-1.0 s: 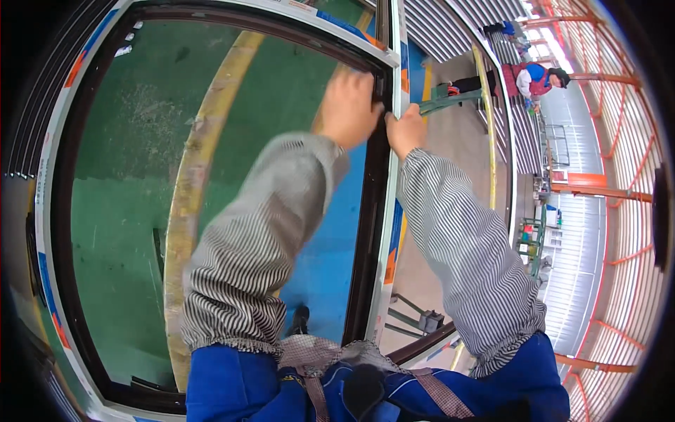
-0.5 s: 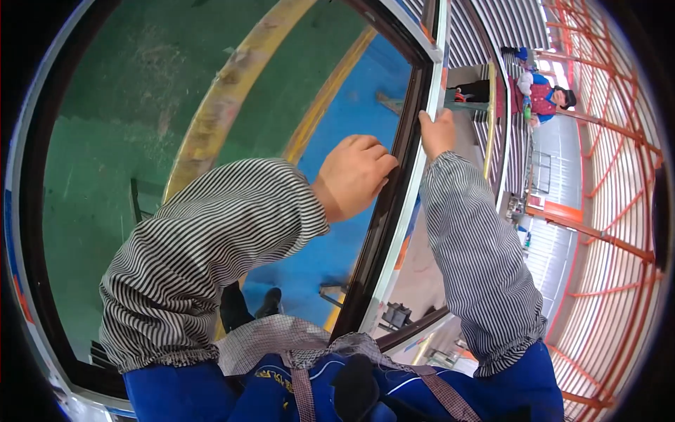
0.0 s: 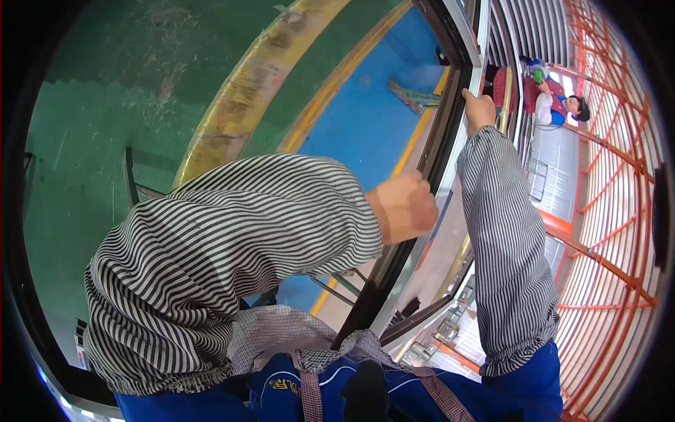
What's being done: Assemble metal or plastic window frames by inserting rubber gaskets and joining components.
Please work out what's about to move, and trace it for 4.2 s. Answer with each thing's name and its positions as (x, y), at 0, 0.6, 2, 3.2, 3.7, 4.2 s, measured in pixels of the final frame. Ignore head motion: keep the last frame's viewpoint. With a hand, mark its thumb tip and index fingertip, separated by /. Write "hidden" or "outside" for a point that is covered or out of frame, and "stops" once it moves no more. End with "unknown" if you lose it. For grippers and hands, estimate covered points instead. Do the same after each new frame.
left hand: (416, 217)/(412, 215) (414, 245)/(412, 242) (374, 150)/(385, 147) (359, 326)/(377, 314) (364, 323)/(382, 312) (253, 412)/(259, 414)
right hand: (463, 91)/(474, 100) (464, 68)/(484, 75) (394, 239)/(423, 225) (385, 322)/(400, 316) (408, 355)/(404, 350) (412, 302)/(408, 290)

